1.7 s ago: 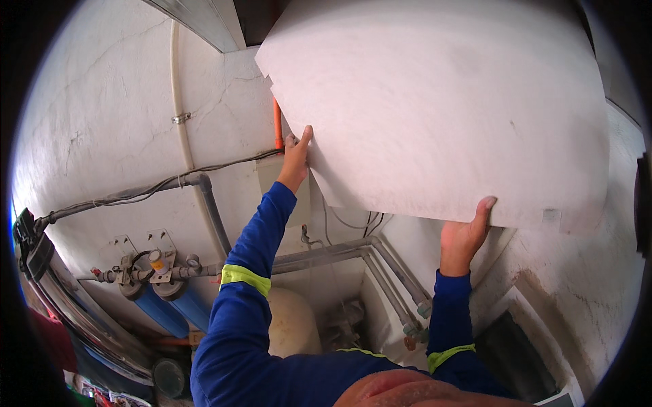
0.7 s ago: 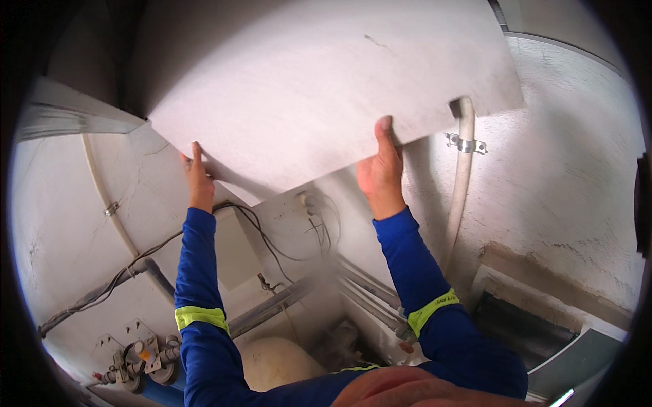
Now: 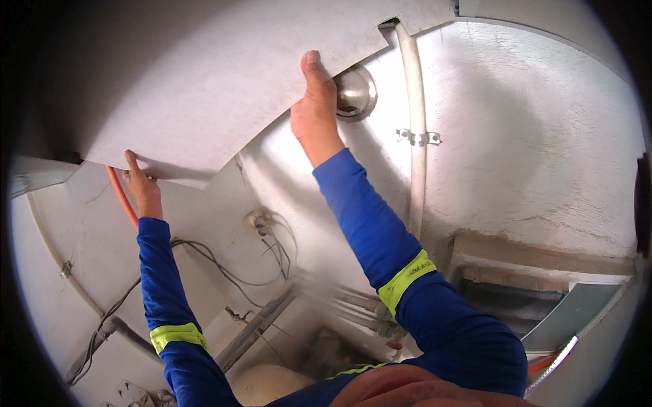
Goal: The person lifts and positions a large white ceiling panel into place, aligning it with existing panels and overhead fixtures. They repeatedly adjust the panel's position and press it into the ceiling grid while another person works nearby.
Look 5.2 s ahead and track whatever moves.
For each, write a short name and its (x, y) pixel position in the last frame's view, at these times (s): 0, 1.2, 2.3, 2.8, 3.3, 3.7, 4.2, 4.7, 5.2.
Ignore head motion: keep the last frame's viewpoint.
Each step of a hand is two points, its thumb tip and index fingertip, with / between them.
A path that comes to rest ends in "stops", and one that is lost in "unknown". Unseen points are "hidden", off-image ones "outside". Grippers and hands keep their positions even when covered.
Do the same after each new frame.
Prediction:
large white ceiling panel: (214, 66) (223, 57) (210, 60) (196, 42) (197, 42) (189, 53) (209, 56) (195, 91) (308, 20)
left hand: (127, 151)/(132, 157) (145, 53)/(94, 86) (146, 63)/(93, 91) (150, 70)/(98, 94) (148, 82)/(106, 92) (123, 87)/(105, 99) unknown
right hand: (309, 53)/(301, 55) outside (331, 2)/(341, 0) (328, 15)/(333, 14) (316, 15)/(317, 24) outside/(363, 0) (322, 23)/outside (389, 30)/outside (376, 18)/outside

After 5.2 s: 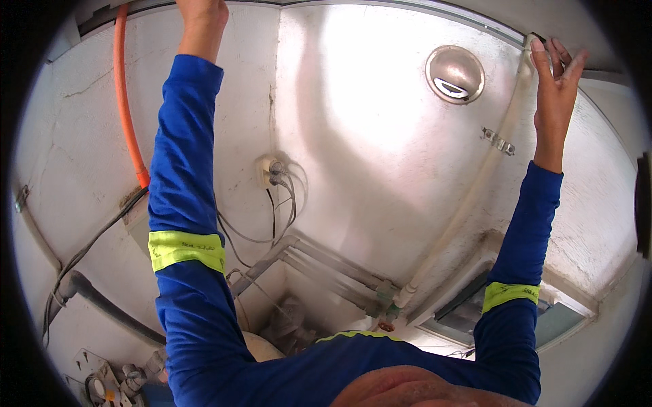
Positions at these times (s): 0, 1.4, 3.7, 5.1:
large white ceiling panel: (499, 10) (497, 11) outside outside
right hand: (529, 43)/(577, 52) (518, 26)/(559, 39) (496, 17)/(564, 25) outside

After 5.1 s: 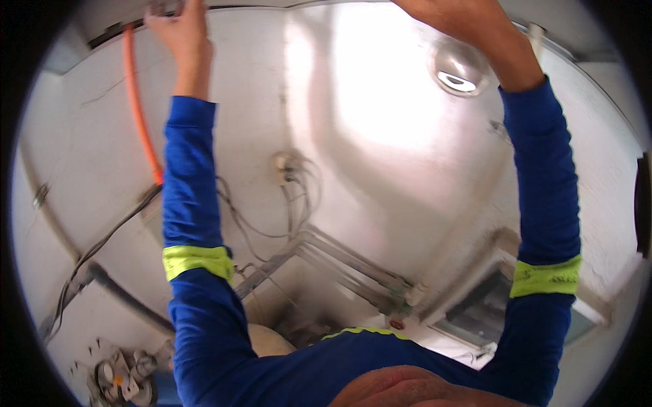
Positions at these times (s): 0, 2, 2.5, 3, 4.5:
large white ceiling panel: (255, 3) outside outside outside outside
left hand: outside/(149, 4) (127, 33)/(127, 24) (126, 44)/(124, 27) (131, 33)/(131, 20) (159, 12)/(127, 17)

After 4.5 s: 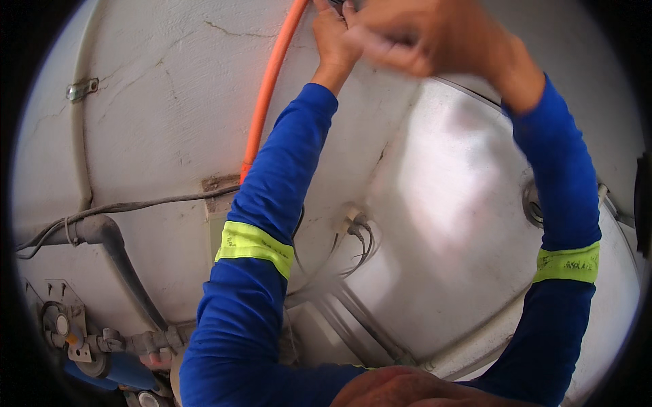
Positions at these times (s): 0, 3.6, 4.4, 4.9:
large white ceiling panel: (550, 46) (556, 112) (596, 121) (629, 138)
right hand: (368, 40)/(407, 39) (593, 201)/(628, 202) unknown

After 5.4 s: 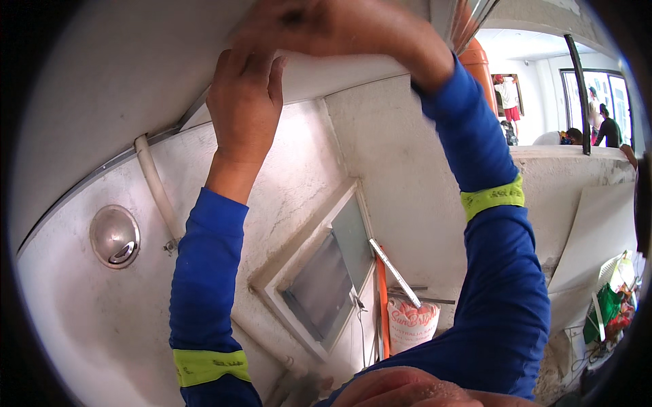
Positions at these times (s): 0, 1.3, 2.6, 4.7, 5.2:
large white ceiling panel: (107, 81) (262, 64) hidden (35, 185) (39, 190)
left hand: (276, 64)/(272, 50) outside/(322, 3) unknown
right hand: (261, 55)/(275, 45) (334, 272)/(342, 257) (180, 135)/(221, 41) unknown

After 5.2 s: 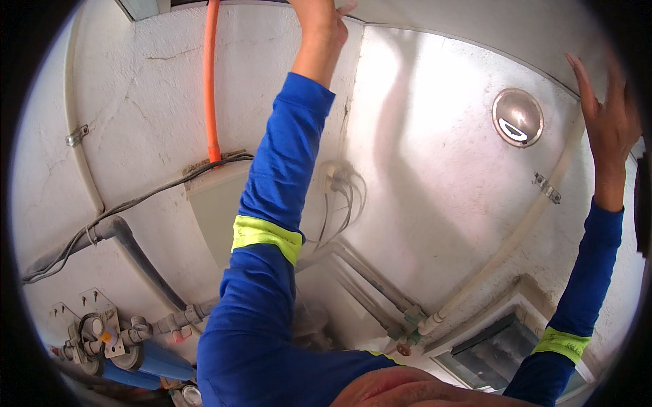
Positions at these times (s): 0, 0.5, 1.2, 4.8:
large white ceiling panel: (479, 20) (517, 47) outside outside
left hand: outside outside outside (348, 264)/(328, 243)

